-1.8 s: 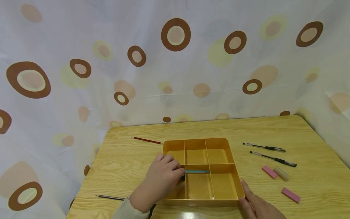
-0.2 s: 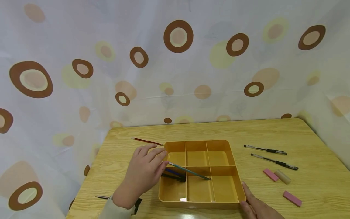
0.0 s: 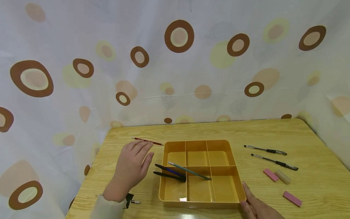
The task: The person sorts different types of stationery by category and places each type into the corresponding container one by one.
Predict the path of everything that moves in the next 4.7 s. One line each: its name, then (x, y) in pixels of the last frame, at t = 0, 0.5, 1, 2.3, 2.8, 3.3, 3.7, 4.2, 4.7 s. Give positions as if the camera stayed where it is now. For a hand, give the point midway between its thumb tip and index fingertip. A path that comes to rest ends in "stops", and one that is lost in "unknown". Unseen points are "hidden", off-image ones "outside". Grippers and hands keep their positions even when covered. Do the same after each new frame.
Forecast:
left hand: (159, 147) (145, 144) (145, 141) (152, 143) (152, 144) (150, 145) (148, 144) (149, 144) (155, 144)

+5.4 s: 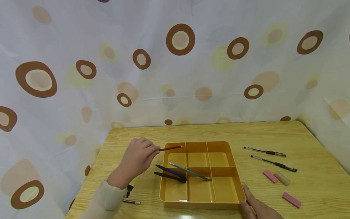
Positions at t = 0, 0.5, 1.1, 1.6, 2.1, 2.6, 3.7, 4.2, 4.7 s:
red pencil: (166, 149) (179, 162) (190, 168) (197, 176) (193, 178) (196, 179) (191, 178) stops
left hand: (165, 150) (176, 161) (186, 166) (191, 172) (186, 174) (191, 178) (171, 168) (139, 172) (132, 180)

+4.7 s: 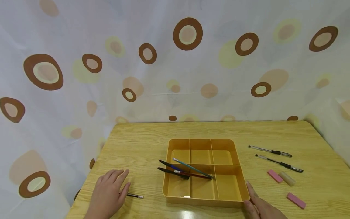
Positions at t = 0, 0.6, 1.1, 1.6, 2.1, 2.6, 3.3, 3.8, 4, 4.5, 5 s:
black striped pencil: (132, 195) (132, 195) (131, 195) (130, 194) (130, 193) (131, 182) (133, 168) (146, 164) (155, 165) (174, 169) (189, 174)
left hand: (136, 175) (135, 180) (135, 187) (132, 192) (131, 192) (131, 182) (133, 169) (145, 165) (152, 165) (170, 167) (185, 171)

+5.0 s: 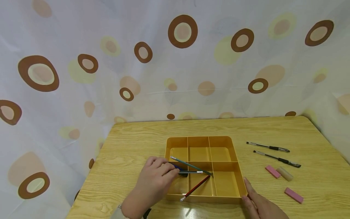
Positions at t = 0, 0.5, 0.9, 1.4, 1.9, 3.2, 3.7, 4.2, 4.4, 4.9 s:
black striped pencil: (186, 172) (191, 174) (194, 177) (197, 178) (195, 177) (191, 175) stops
left hand: (182, 169) (188, 171) (189, 173) (192, 174) (189, 168) unknown

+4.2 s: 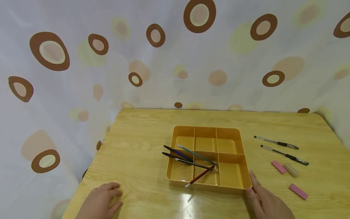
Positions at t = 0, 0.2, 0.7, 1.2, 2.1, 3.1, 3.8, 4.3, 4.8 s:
left hand: (130, 197) (131, 199) (132, 197) (150, 181) (174, 169) stops
right hand: (249, 176) (250, 176) (250, 175) (251, 176) (250, 176) (279, 172) (300, 184) (299, 192) unknown

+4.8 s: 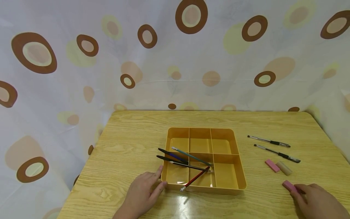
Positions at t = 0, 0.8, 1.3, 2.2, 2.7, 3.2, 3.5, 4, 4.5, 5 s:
pink eraser: (288, 184) (286, 178) (273, 169) (248, 165) (234, 167) (233, 176) stops

